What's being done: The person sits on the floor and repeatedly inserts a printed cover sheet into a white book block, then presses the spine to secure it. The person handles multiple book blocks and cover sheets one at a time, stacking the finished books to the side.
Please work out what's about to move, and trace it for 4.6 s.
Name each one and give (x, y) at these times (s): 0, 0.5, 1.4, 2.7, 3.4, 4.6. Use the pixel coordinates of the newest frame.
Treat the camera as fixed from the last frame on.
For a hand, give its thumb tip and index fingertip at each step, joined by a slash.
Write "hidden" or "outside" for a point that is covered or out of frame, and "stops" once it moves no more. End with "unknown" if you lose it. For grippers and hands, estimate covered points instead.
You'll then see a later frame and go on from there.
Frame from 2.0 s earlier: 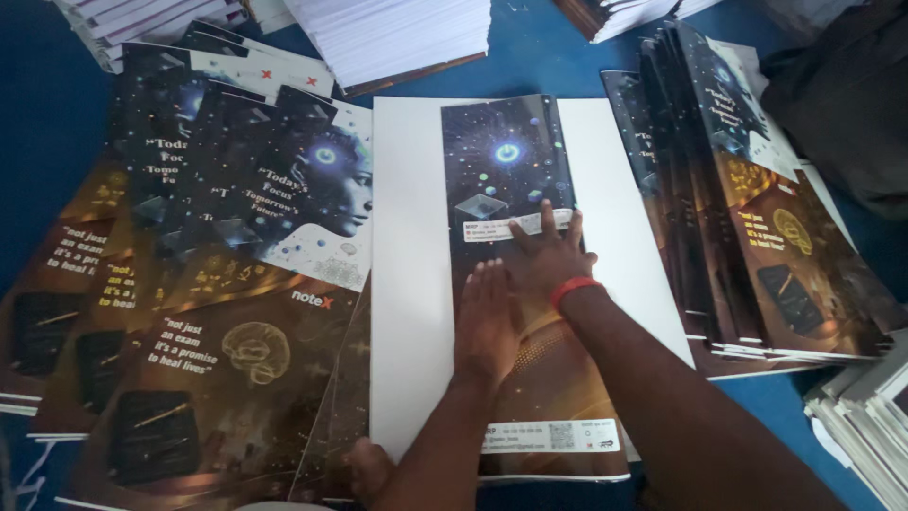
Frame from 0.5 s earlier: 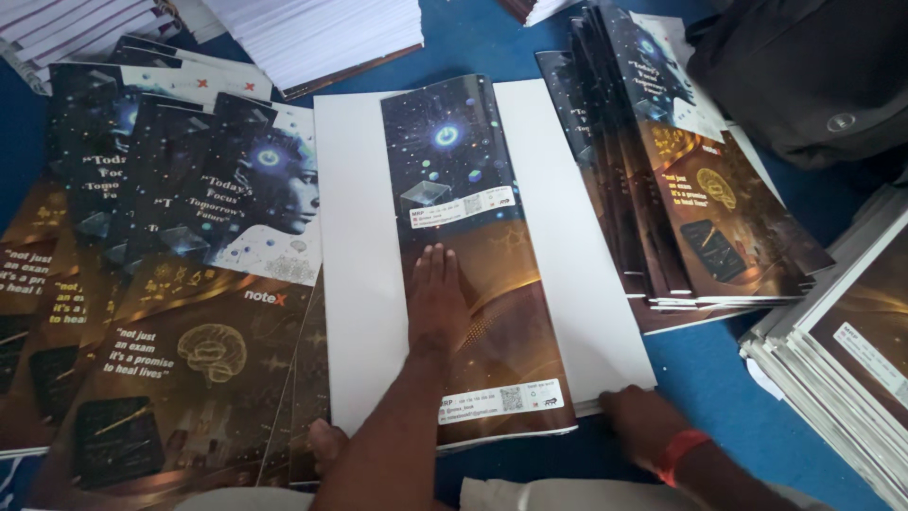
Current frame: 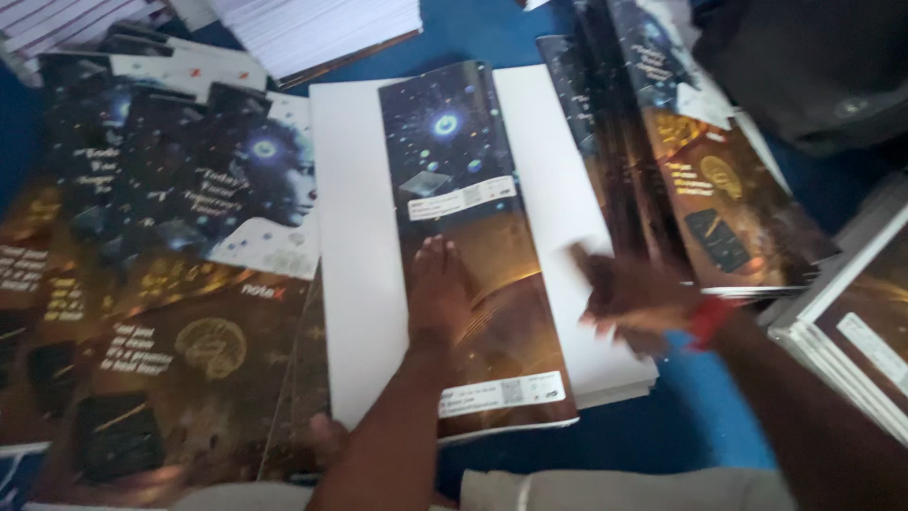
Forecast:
printed blue and brown cover sheet: (465, 244) (471, 246) (472, 242) (468, 242) (464, 238) (456, 227)
flat brown wooden block: (599, 277) (539, 218) (531, 232) (552, 309) (544, 239) (563, 304)
right hand: (580, 328)/(580, 295) (556, 227)/(533, 214) (529, 245)/(523, 235) (550, 318)/(538, 305) (547, 253)/(539, 237) (545, 312)/(534, 311)

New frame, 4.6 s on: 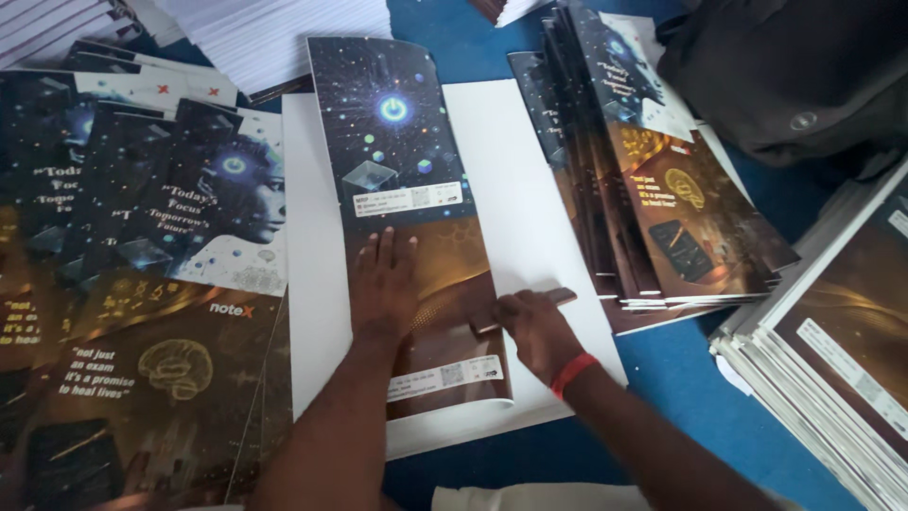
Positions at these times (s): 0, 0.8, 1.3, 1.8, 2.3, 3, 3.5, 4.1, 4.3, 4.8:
printed blue and brown cover sheet: (416, 234) (412, 234) (415, 236) (414, 260) (414, 263) (419, 269) (420, 269) (424, 274) (424, 274) (417, 262)
flat brown wooden block: (522, 309) (550, 393) (549, 380) (520, 293) (479, 203) (470, 158) (471, 126) (468, 92) (465, 83) (480, 95)
left hand: (408, 270)/(411, 236) (403, 269)/(409, 237) (410, 279)/(412, 247) (423, 302)/(411, 270) (426, 307)/(410, 271) (427, 308)/(412, 271) (427, 304)/(411, 269) stops
right hand: (504, 318)/(495, 317) (532, 392)/(499, 392) (547, 360)/(518, 344) (483, 353)/(485, 303) (475, 277)/(474, 234) (470, 233)/(471, 192) (467, 198)/(469, 160) (473, 157)/(467, 124) (473, 141)/(468, 115) (500, 156)/(482, 127)

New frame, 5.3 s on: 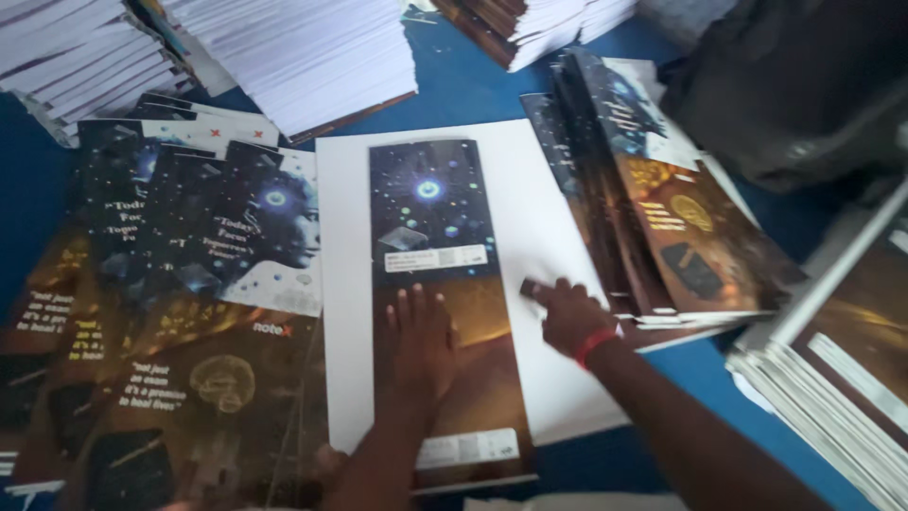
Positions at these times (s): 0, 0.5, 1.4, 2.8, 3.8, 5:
printed blue and brown cover sheet: (440, 291) (435, 286) (476, 258) (666, 180) stops
flat brown wooden block: (556, 301) (664, 435) (678, 477) stops
left hand: (453, 325)/(438, 294) (454, 388)/(434, 370) (451, 396)/(437, 367) (439, 412)/(425, 377) (403, 381)/(328, 357) (432, 332)/(402, 315)
right hand: (553, 321)/(538, 294) (637, 443)/(624, 426) (584, 340)/(580, 327) (586, 351)/(602, 325) (625, 339)/(636, 318) (485, 390)/(481, 355)

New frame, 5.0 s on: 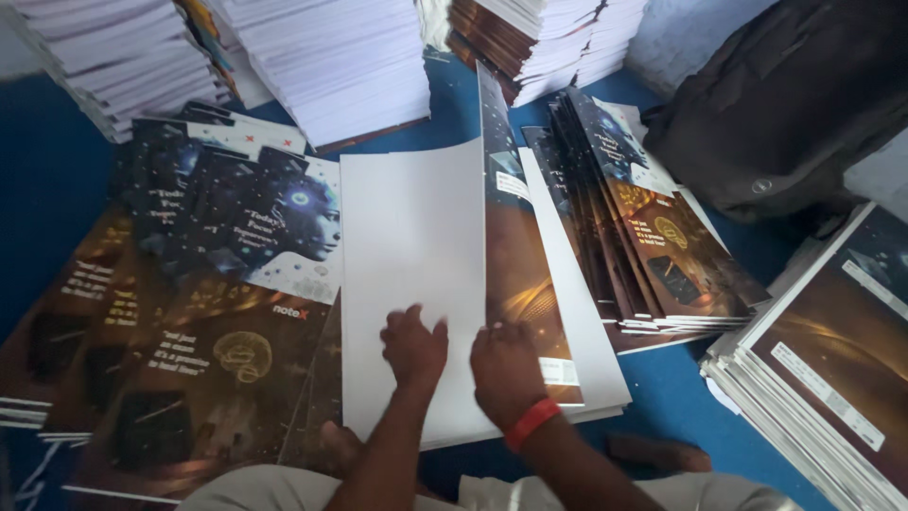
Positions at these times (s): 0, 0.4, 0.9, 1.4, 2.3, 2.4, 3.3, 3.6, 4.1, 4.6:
printed cover sheet with white reverse: (475, 284) (467, 265) (467, 263) (455, 271) stops
flat brown wooden block: (657, 453) (657, 453) (657, 453) (657, 453) (657, 453) (657, 453) (657, 453) (657, 453) (641, 439) (640, 450)
left hand: (442, 322)/(415, 308) (450, 274)/(438, 292) (438, 289)/(425, 307) (403, 280)/(383, 270) (401, 283)/(384, 273) (401, 281)/(387, 269) (440, 284)/(433, 269) stops
right hand: (492, 366)/(488, 337) (420, 386)/(427, 371) (454, 264)/(464, 212) (426, 281)/(443, 230) (418, 283)/(438, 234) (419, 284)/(439, 234) (461, 304)/(465, 261) (486, 346)/(487, 304) (627, 460)/(617, 421) (618, 455)/(602, 423)

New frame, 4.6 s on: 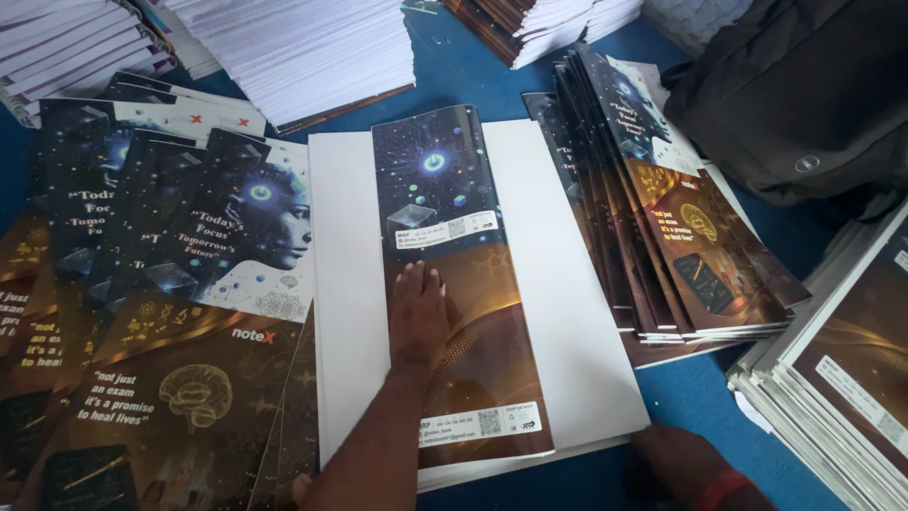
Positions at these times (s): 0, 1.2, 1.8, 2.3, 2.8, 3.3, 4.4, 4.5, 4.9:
flat brown wooden block: (674, 476) (506, 228) (508, 247) (517, 280) (519, 301) (520, 323) (517, 412) (516, 419) (510, 445)
right hand: (643, 472)/(624, 435) (494, 257)/(483, 236) (498, 270)/(486, 252) (518, 296)/(496, 280) (509, 311)/(513, 303) (511, 340)/(503, 313) (512, 416)/(501, 396) (507, 419)/(505, 406) (506, 458)/(496, 433)

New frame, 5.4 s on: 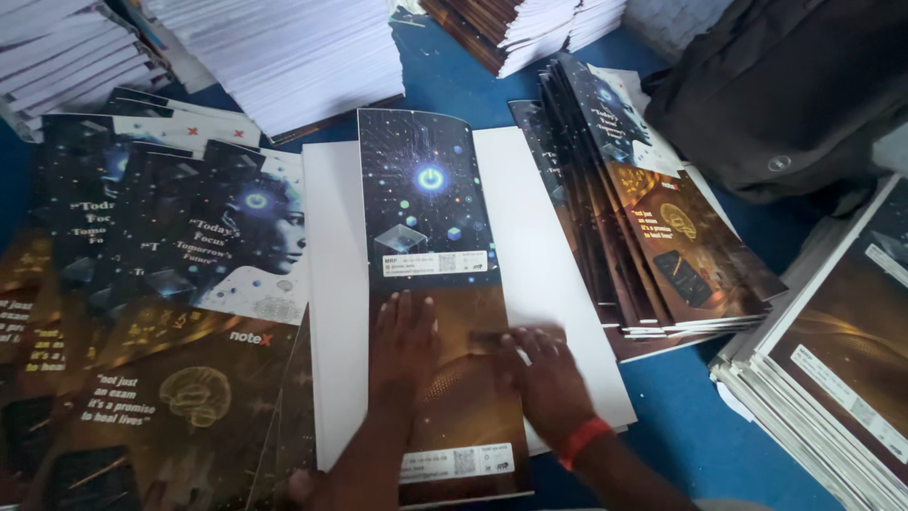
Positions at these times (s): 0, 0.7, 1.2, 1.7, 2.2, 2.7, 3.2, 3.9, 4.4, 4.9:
flat brown wooden block: (516, 341) (514, 301) (519, 285) (514, 264) (509, 237) (508, 212) (506, 196) (503, 169) (500, 156) (513, 173)
right hand: (505, 376)/(504, 340) (521, 296)/(515, 291) (493, 332)/(499, 290) (487, 308)/(495, 264) (483, 277)/(491, 235) (480, 248)/(489, 211) (479, 227)/(488, 193) (478, 196)/(486, 163) (471, 181)/(483, 152) (477, 192)/(489, 159)

